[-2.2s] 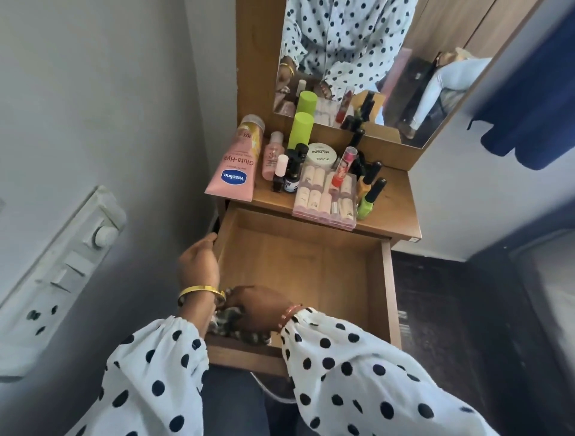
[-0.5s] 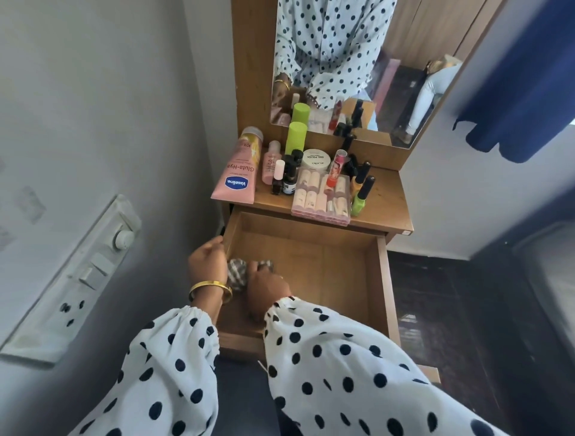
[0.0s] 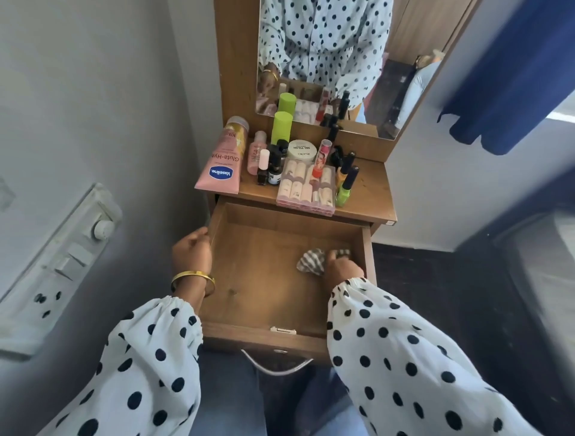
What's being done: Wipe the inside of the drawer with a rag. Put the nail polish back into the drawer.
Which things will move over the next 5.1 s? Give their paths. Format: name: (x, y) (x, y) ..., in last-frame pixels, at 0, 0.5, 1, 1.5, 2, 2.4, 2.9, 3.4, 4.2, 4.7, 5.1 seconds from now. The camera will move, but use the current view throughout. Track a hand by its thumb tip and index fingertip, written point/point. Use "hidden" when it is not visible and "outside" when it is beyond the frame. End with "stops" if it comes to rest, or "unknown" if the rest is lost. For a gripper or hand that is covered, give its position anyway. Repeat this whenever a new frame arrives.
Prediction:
checkered rag: (314, 262) (294, 314) (221, 308) (300, 319) (314, 292) (284, 268) (275, 273) (284, 280) (464, 255) (478, 193) (480, 183)
left hand: (203, 237)/(206, 226) (203, 238)/(205, 226) (205, 238)/(206, 225) (203, 239)/(205, 226) (225, 235)/(225, 218) (270, 247)/(274, 252) (258, 252)/(259, 254) (264, 237)/(265, 259) (350, 236)/(343, 217) (370, 220)/(364, 192) (365, 231)/(368, 199)
right hand: (335, 268)/(336, 249) (309, 313)/(309, 306) (235, 306)/(228, 307) (313, 315)/(318, 320) (310, 288)/(306, 289) (278, 262)/(276, 247) (280, 264)/(286, 243) (284, 258)/(294, 250) (377, 229)/(380, 221) (388, 186)/(398, 190) (378, 209)/(371, 197)

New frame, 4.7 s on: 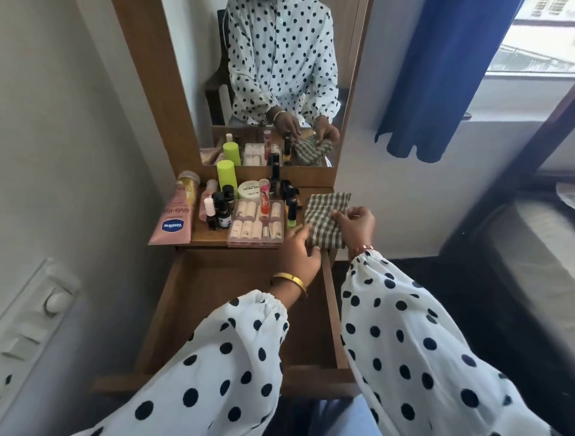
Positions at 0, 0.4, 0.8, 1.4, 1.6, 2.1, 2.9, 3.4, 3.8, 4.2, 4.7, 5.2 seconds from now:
checkered rag: (326, 219) (327, 213) (324, 201) (317, 198) (314, 203) stops
green nail polish bottle: (292, 216) (292, 216) (292, 216) (292, 216) (292, 216) (292, 221) (271, 215) (263, 231) (257, 241) (233, 266) (195, 280) (190, 274)
orange nail polish bottle: (287, 205) (287, 205) (287, 205) (287, 205) (287, 205) (287, 205) (287, 205) (289, 208) (289, 205) (250, 259) (219, 283) (210, 274)
left hand: (316, 245)/(308, 219) (315, 256)/(314, 225) (312, 247)/(309, 219) (305, 250)/(304, 226) (287, 248)/(291, 224) (259, 233)/(268, 216) (276, 223)/(276, 209) (267, 219)/(267, 216) (253, 230)/(256, 218) (230, 246)/(236, 239) (190, 275)/(200, 262) (184, 267)/(190, 254)
right hand: (332, 210)/(341, 211) (325, 233)/(318, 222) (320, 213)/(314, 205) (318, 204)/(309, 192) (305, 197)/(298, 186) (299, 208)/(292, 193) (288, 179)/(286, 184) (300, 198)/(287, 188) (302, 192)/(294, 181) (255, 241)/(251, 231) (226, 275)/(216, 267) (214, 266)/(210, 257)

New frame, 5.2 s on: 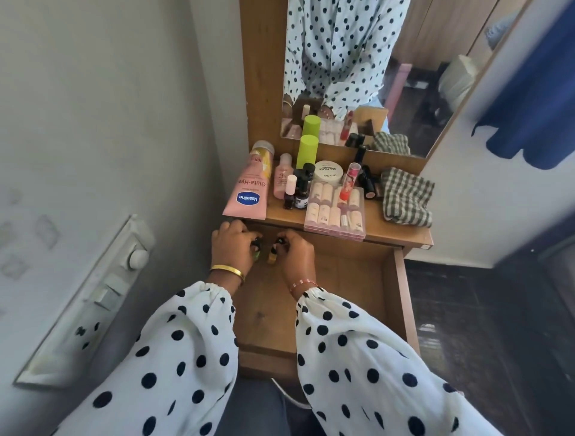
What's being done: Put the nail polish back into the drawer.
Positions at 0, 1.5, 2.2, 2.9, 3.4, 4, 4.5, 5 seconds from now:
dark nail polish with pale pink cap: (290, 191) (290, 191) (292, 190) (282, 188) (275, 189) (272, 190) (272, 194) (248, 246)
rose-brown nail polish with black cap: hidden hidden hidden hidden hidden (292, 173) (292, 156) (274, 246)
left hand: (251, 242)/(257, 230) (271, 214)/(277, 205) (293, 181)/(293, 168) (280, 179)/(281, 167) (271, 182)/(269, 170) (268, 184)/(266, 170) (268, 187)/(262, 172) (246, 238)/(247, 226)
right hand: (282, 247)/(277, 236) (285, 226)/(277, 213) (309, 190)/(298, 175) (330, 155)/(312, 154) unknown

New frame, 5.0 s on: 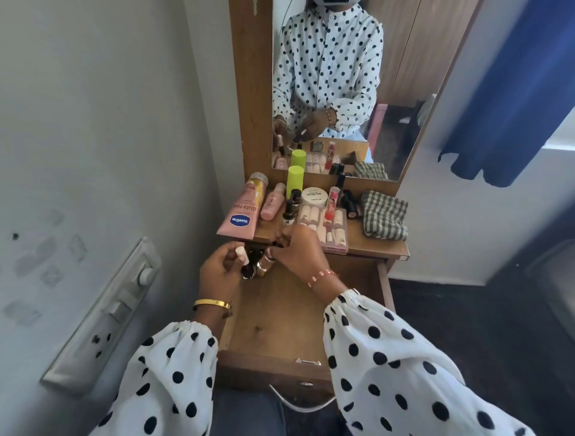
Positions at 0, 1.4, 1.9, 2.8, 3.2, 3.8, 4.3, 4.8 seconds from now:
dark nail polish with pale pink cap: (244, 263) (256, 274) (283, 277) (270, 264) stops
rose-brown nail polish with black cap: (267, 260) hidden (250, 268) (249, 268) hidden hidden hidden hidden
nail polish with wide black cap: (296, 198) (296, 198) (296, 198) (296, 198) (296, 198) (296, 196) (298, 191) (309, 171)
left hand: (243, 255)/(243, 245) (257, 268)/(239, 241) (246, 271)/(247, 252) (246, 273)/(249, 257) (258, 258)/(260, 244) (280, 191)/(284, 183) (278, 190)/(281, 181) (310, 178)/(305, 161)
right hand: (271, 250)/(271, 250) (257, 264)/(252, 254) (292, 271)/(284, 264) (273, 260)/(271, 256) (277, 253)/(273, 245) (299, 197)/(289, 187) (304, 186)/(295, 179) (311, 161)/(311, 157)

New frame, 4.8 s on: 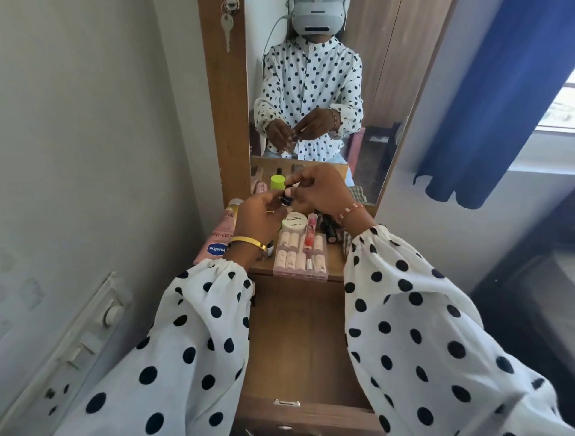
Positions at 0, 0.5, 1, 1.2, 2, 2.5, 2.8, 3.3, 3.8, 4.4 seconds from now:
nail polish with wide black cap: (286, 200) (291, 203) (285, 205) (285, 207) (278, 225) (231, 298) (218, 300) (216, 302) (223, 302) (256, 306)
beige nail polish with tall black cap: (319, 208) (319, 208) (321, 214) (323, 214) (311, 203) (261, 301) (254, 309) (241, 310) stops
left hand: (286, 207)/(281, 189) (294, 208)/(284, 189) (288, 210)/(280, 192) (288, 212)/(279, 194) (283, 234)/(271, 210) (232, 303)/(227, 281) (222, 309)/(215, 290) (221, 311)/(213, 291) (224, 312)/(215, 289) (231, 318)/(226, 292)
right hand: (286, 190)/(287, 186) (335, 198)/(330, 196) (328, 205)/(323, 200) (334, 203)/(328, 199) (323, 184)/(320, 173) (264, 284)/(259, 274) (257, 296)/(252, 287) (243, 298)/(239, 288) (241, 291)/(238, 285) (260, 308)/(259, 296)

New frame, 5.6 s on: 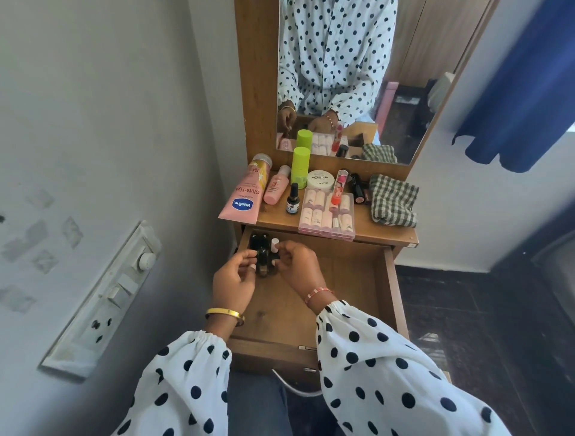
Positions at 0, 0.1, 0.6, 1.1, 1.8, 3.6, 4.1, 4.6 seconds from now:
red and pink lip balm tube: (339, 188) (339, 188) (339, 188) (339, 187) (328, 214) (315, 223) (309, 224) (308, 221)
left hand: (251, 265)/(254, 252) (254, 266)/(256, 253) (267, 245)/(272, 232) (299, 195)/(302, 185) (312, 218)/(320, 216) (316, 225)/(315, 217) (310, 224)/(310, 218) (308, 220)/(307, 212)
right hand: (276, 261)/(274, 246) (276, 260)/(275, 246) (306, 222)/(302, 213) (341, 185)/(339, 173) (339, 209)/(337, 201) unknown

